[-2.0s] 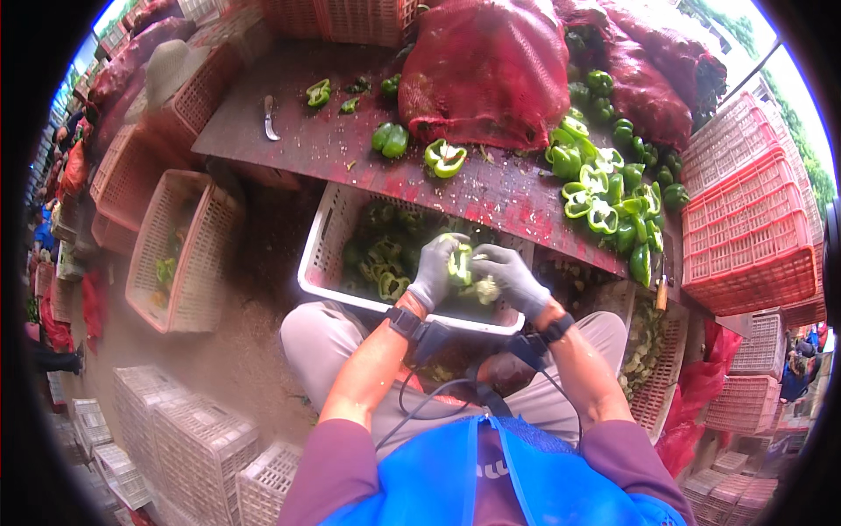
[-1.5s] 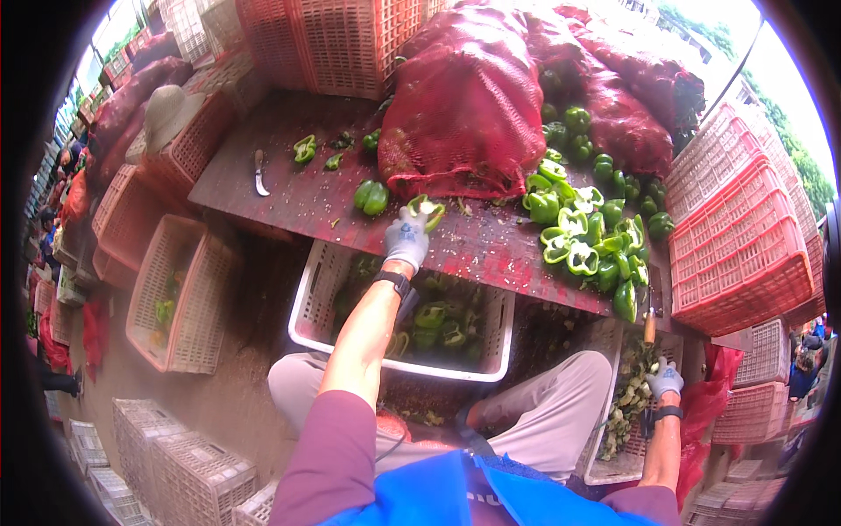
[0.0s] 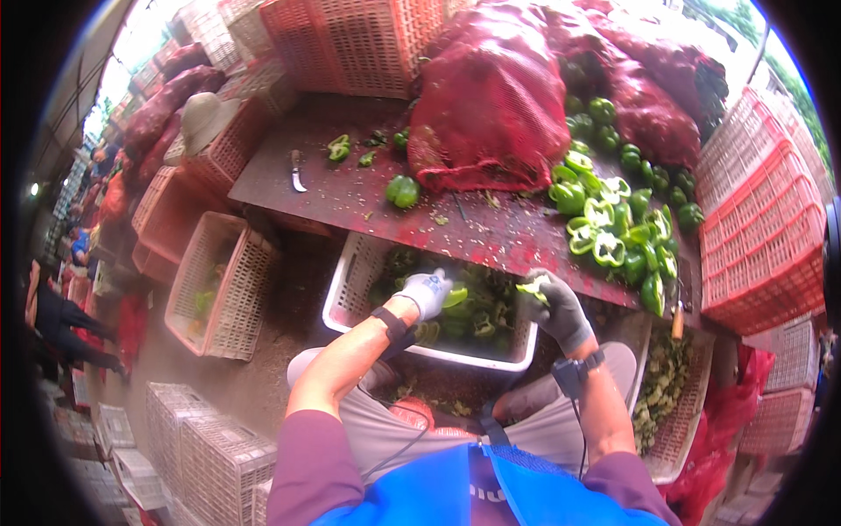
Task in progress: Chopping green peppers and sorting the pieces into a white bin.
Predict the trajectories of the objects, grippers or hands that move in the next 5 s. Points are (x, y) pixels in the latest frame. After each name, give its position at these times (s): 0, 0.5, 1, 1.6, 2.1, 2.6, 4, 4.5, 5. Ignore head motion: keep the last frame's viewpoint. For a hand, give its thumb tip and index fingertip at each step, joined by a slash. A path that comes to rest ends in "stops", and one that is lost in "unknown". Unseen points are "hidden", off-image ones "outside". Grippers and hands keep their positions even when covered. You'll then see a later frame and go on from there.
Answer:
green pepper half: (402, 191) (406, 192) (468, 242) (479, 275) (485, 286) (469, 287) hidden hidden hidden
green pepper half: (653, 293) (653, 293) (653, 293) (653, 293) (653, 293) (653, 293) (502, 289) (475, 301) (476, 297)
pale pepper core: (532, 288) (510, 341) hidden hidden hidden hidden hidden hidden hidden
left hand: (432, 307)/(437, 295) (410, 207)/(394, 181) (458, 249)/(463, 230) (468, 284)/(475, 262) (474, 293)/(491, 279) (467, 302)/(461, 271) (509, 318)/(494, 270) (473, 297)/(487, 296) (463, 287)/(465, 277)
right hand: (542, 285)/(530, 278) (514, 336)/(505, 327) (489, 253)/(502, 224) (485, 285)/(495, 276) (497, 293)/(488, 290) (638, 323)/(648, 311) (502, 304)/(508, 292) (488, 331)/(484, 313) (556, 291)/(561, 273)

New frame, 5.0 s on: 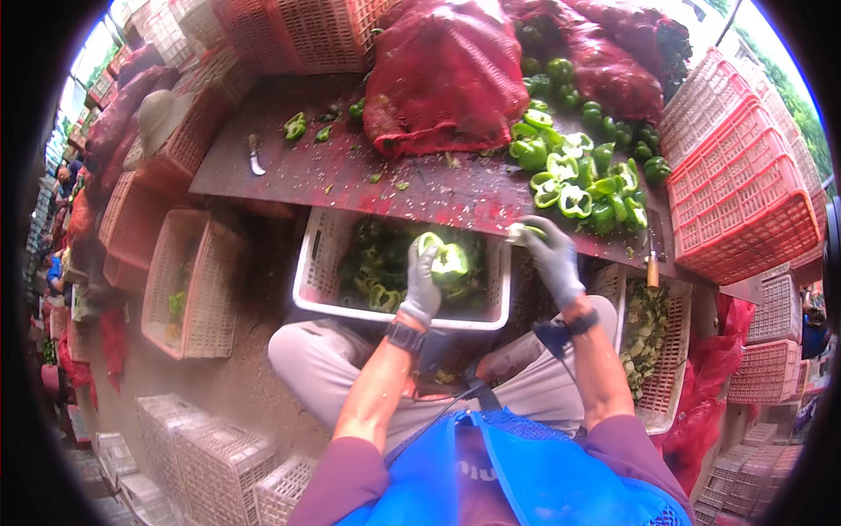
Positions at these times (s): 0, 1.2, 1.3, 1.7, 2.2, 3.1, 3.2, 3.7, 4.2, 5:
green pepper half: (574, 201) (531, 213) (501, 228) (472, 250) (471, 274) hidden hidden hidden hidden hidden
green pepper half: (545, 189) (545, 189) (545, 189) (545, 189) (545, 189) (509, 216) (485, 249) (492, 259) hidden hidden
left hand: (429, 249)/(430, 240) (498, 257)/(482, 233) (503, 247)/(484, 218) (473, 259)/(462, 235) (459, 273)/(462, 254) (466, 259)/(463, 249) (458, 249)/(458, 238) (476, 269)/(476, 256) (465, 287)/(447, 265) (511, 264)/(513, 254)
right hand: (524, 244)/(527, 226) (534, 215)/(536, 201) (509, 237)/(510, 220) (479, 260)/(482, 247) (506, 244)/(500, 238) (507, 243)/(506, 229) (478, 273)/(476, 255) (469, 301)/(473, 294) (633, 293)/(644, 273) (596, 221)/(606, 210)

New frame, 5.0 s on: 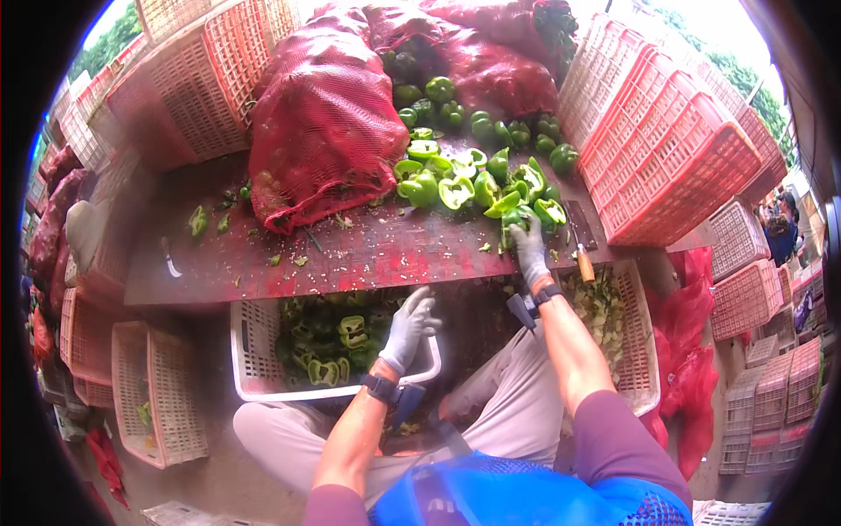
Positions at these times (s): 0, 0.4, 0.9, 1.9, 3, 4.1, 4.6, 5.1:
green pepper half: (514, 226) (437, 227) (446, 225) hidden hidden hidden hidden hidden
green pepper half: hidden (517, 235) (517, 235) (517, 235) (405, 287) (420, 295) (431, 310) hidden
left hand: (428, 305)/(429, 293) (440, 246)/(433, 230) (433, 238)/(434, 235) (400, 332)/(373, 313) (400, 292)/(390, 279) (400, 292)/(411, 283) (419, 306)/(420, 297) (370, 317)/(354, 307)
right hand: (507, 232)/(517, 216) (453, 251)/(457, 221) (461, 244)/(452, 224) (546, 281)/(556, 251) (413, 305)/(428, 284) (590, 293)/(593, 277) (453, 323)/(443, 318) (580, 290)/(577, 283)

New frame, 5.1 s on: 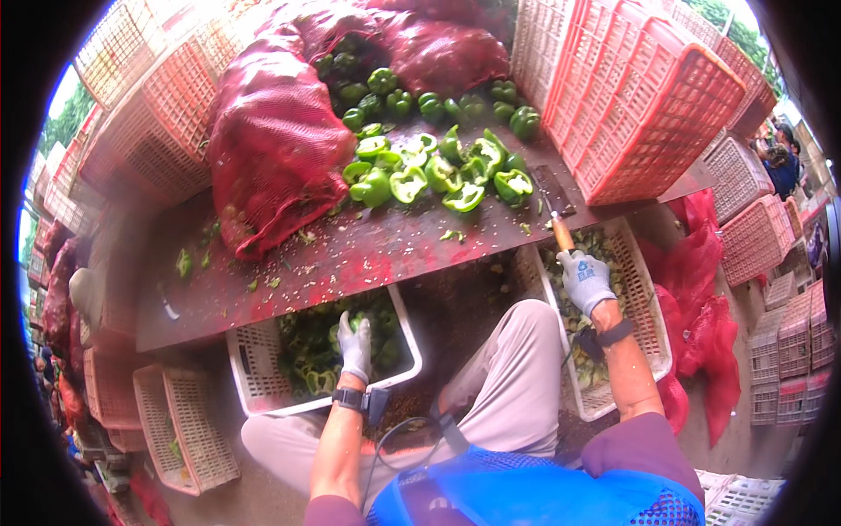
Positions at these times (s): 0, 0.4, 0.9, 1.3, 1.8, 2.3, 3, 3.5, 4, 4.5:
green pepper half: (514, 185) (517, 185) (416, 292) (371, 327) (350, 330) (346, 335) hidden hidden hidden hidden
green pepper half: (463, 199) (463, 199) (463, 199) (463, 199) (463, 199) (463, 199) (466, 201) (391, 289) (403, 334) hidden
left hand: (360, 324)/(344, 315) (384, 331)/(378, 322) (399, 302)/(412, 292) (369, 318)/(381, 303) (356, 327)/(348, 312) (359, 344)/(342, 329) (386, 352)/(380, 340) (394, 290)/(391, 276) (397, 332)/(393, 317) (387, 341)/(370, 325)
right hand: (564, 269)/(560, 261) (524, 211)/(517, 182) (440, 297)/(425, 275) (396, 332)/(374, 313) (363, 314)/(354, 299) (550, 269)/(548, 257) (478, 203)/(482, 196) (409, 294)/(409, 278) (401, 323)/(399, 328) (449, 163)/(444, 157)

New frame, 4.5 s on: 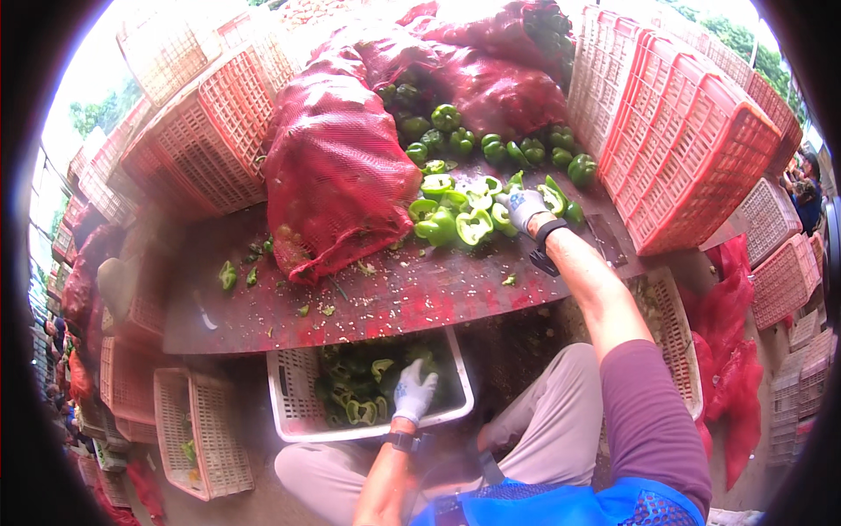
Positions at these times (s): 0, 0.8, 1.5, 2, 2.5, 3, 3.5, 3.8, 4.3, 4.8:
green pepper half: (503, 214) (447, 322) (418, 364) hidden hidden hidden hidden hidden hidden hidden
green pepper half: (473, 226) (473, 226) (473, 226) (458, 254) (434, 310) (393, 374) (388, 363) hidden hidden hidden
green pepper piece: hidden hidden hidden hidden hidden hidden hidden (535, 224) (480, 262) hidden
left hand: (432, 379)/(415, 361) (460, 331)/(445, 309) (423, 372)/(413, 351) (440, 373)/(431, 360) (420, 361)/(440, 356) (390, 358)/(400, 352) (387, 355)/(369, 349) (419, 362)/(403, 360) (398, 365)/(395, 361) (392, 370)/(383, 369)
right hand: (505, 206)/(500, 199) (456, 327)/(460, 306) (558, 317)/(562, 300) (452, 264)/(468, 255) (458, 309)/(455, 302) (416, 378)/(403, 366) (522, 312)/(516, 303) (604, 299)/(601, 283) (493, 274)/(490, 270) (541, 206)/(556, 191)

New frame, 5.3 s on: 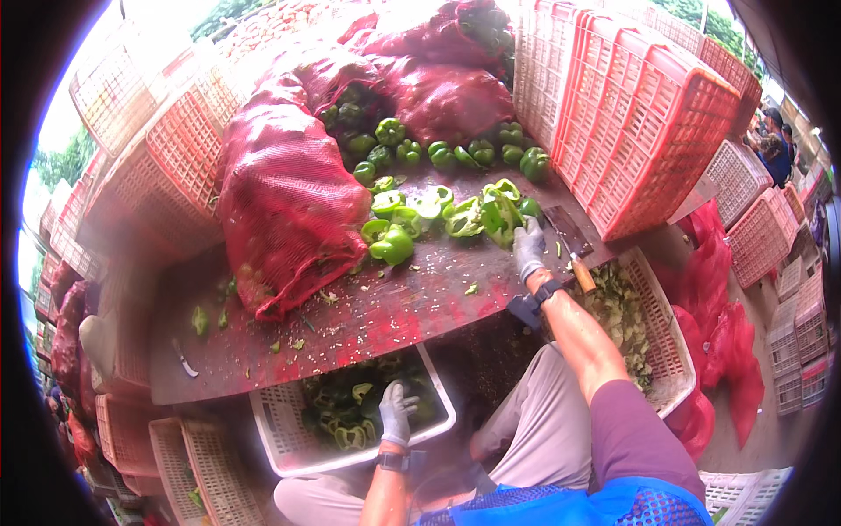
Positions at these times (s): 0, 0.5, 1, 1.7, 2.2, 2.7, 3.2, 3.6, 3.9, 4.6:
green pepper half: (499, 220) (454, 250) hidden hidden hidden hidden hidden hidden hidden hidden
dark green pepper half: (530, 209) (530, 209) (504, 216) (379, 364) (396, 381) hidden hidden hidden hidden hidden
green pepper half: (464, 220) (464, 220) (464, 220) (464, 220) (464, 220) (464, 220) (464, 220) (464, 222) (415, 322) (403, 388)
left hand: (393, 388)/(394, 383) (374, 401)/(378, 401) (389, 401)/(394, 399) (357, 373)/(362, 353) (392, 387)/(384, 373) (299, 419)/(305, 425) (358, 392)/(363, 387) (375, 392)/(378, 384) (403, 367)/(377, 350) (399, 383)/(392, 359)
right hand: (516, 230)/(516, 219) (446, 273)/(443, 250) (507, 227)/(506, 204) (391, 347)/(371, 344) (415, 397)/(414, 393) (576, 298)/(572, 291) (504, 256)/(508, 246) (476, 221)/(475, 203) (428, 316)/(417, 297) (435, 360)/(411, 337)

